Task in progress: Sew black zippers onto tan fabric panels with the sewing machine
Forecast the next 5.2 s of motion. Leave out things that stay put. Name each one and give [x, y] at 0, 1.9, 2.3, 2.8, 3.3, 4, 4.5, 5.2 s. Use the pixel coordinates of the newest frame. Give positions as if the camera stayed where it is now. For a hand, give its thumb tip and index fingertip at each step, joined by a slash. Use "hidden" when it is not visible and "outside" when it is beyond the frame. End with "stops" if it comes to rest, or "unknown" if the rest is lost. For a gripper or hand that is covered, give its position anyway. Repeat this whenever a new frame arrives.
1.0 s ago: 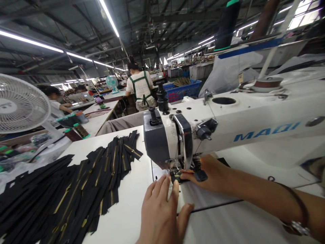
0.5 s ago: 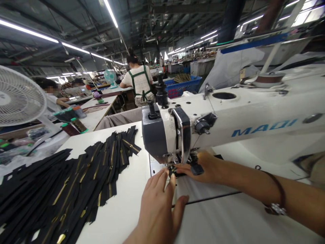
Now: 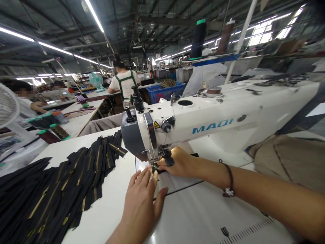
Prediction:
black zipper with gold teeth: [177, 163] [174, 161] [178, 178] [172, 203] [174, 198] [166, 202] [163, 195] [159, 170]
tan fabric panel: [185, 147] [185, 148] [188, 149] [200, 178] [199, 171] [199, 180] [196, 185] [175, 170]
small metal thread snips: hidden hidden hidden [166, 189] [166, 185] [162, 186] outside hidden
left hand: [161, 186]/[160, 174] [162, 186]/[159, 170] [156, 186]/[159, 177] [158, 188]/[160, 179] [156, 185]/[160, 176] [154, 185]/[159, 178] [160, 228]/[169, 209] [157, 178]/[157, 180]

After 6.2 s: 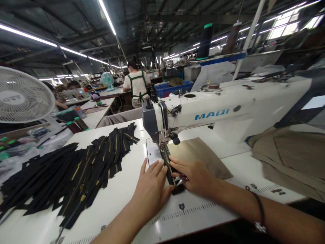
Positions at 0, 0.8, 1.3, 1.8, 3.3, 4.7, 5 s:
black zipper with gold teeth: [169, 168] [166, 157] [167, 159] [167, 159] [163, 152] [163, 150] [180, 148]
tan fabric panel: [198, 159] [194, 149] [193, 150] [193, 148] [188, 141] [188, 140] [195, 169]
small metal thread snips: [179, 180] [172, 163] [169, 153] [167, 153] [172, 161] [171, 159] [174, 180]
left hand: [170, 185]/[170, 169] [165, 170]/[167, 158] [166, 170]/[166, 158] [167, 170]/[165, 157] [161, 156]/[163, 157] [159, 152]/[161, 155] [160, 158]/[163, 157]
right hand: [176, 174]/[168, 165] [170, 157]/[163, 155] [167, 150]/[167, 154] [169, 149]/[167, 152] [171, 155]/[165, 154] [169, 152]/[165, 151] [176, 172]/[166, 167]

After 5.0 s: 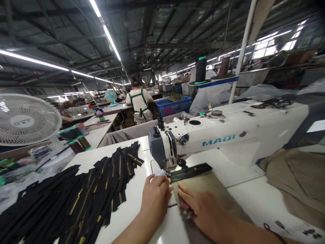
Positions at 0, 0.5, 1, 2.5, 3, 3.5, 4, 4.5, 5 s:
black zipper with gold teeth: [189, 173] [189, 174] [188, 174] [193, 175] [193, 172] [193, 173] [192, 173] [192, 173] [211, 232]
tan fabric panel: [209, 200] [212, 215] [211, 212] [211, 223] [208, 221] [208, 218] [204, 211] [208, 213] outside
left hand: [168, 185]/[172, 183] [178, 195]/[175, 185] [181, 195]/[177, 187] [177, 190]/[175, 185] [178, 187]/[175, 185] [174, 189]/[174, 184] [174, 189]/[174, 183] [176, 190]/[175, 183] outside/[189, 242]
right hand: [188, 203]/[176, 195] [178, 174]/[177, 175] [177, 175]/[177, 177] [176, 175]/[176, 176] [177, 172]/[178, 175] [175, 172]/[176, 176] [176, 172]/[176, 176] [176, 173]/[176, 176] [210, 224]/[213, 228]

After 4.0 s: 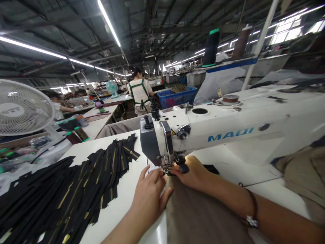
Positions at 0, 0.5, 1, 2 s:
black zipper with gold teeth: [192, 170] [192, 170] [210, 243] hidden
tan fabric panel: [203, 213] [208, 216] outside hidden
left hand: [170, 187]/[171, 181] [172, 189]/[171, 181] outside unknown
right hand: [173, 168]/[173, 172] [173, 169]/[173, 172] [209, 231]/[212, 237] unknown

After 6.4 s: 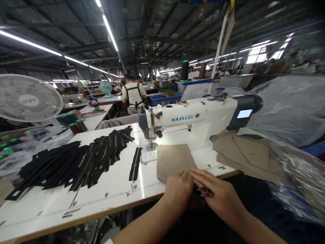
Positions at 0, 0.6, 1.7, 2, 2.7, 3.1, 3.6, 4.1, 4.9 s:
black zipper with gold teeth: [135, 164] [135, 164] [135, 164] [135, 164] [135, 164] [135, 164] [141, 191] [149, 187] [163, 172]
tan fabric panel: [176, 163] [173, 159] [175, 160] [176, 160] [189, 160] [187, 161] [181, 164] [181, 163] [182, 160]
small metal thread snips: hidden [189, 188] [201, 177] [196, 186] [194, 183] [180, 172] [171, 169] stops
left hand: [191, 186]/[194, 177] [158, 176]/[164, 178] [155, 169]/[159, 169] [159, 172]/[164, 171] [183, 183]/[165, 154] [176, 180]/[165, 150] [134, 203]/[145, 178] [142, 179]/[151, 174] [159, 159]/[162, 156]
right hand: [203, 183]/[192, 177] [185, 179]/[182, 176] [195, 173]/[194, 174] [202, 183]/[190, 176] [187, 176]/[179, 173] [179, 168]/[166, 160] [166, 167]/[160, 161] [167, 165]/[161, 158] [168, 164]/[159, 159]

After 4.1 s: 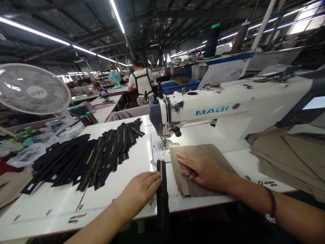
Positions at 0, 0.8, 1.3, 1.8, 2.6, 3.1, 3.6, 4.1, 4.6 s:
black zipper with gold teeth: [162, 193] [179, 174] [178, 169] [181, 173] stops
tan fabric panel: [204, 169] [206, 166] [204, 162] [205, 168] stops
left hand: [154, 186]/[165, 181] [174, 162]/[178, 158] [174, 161]/[177, 157] [186, 189]/[179, 159] [181, 191]/[180, 158] stops
right hand: [185, 170]/[176, 159] [187, 169]/[174, 160] [188, 168]/[174, 159] [189, 169]/[176, 160] [186, 178]/[177, 160] [185, 179]/[177, 159] [184, 181]/[177, 161] [185, 181]/[176, 160] [182, 182]/[175, 157]

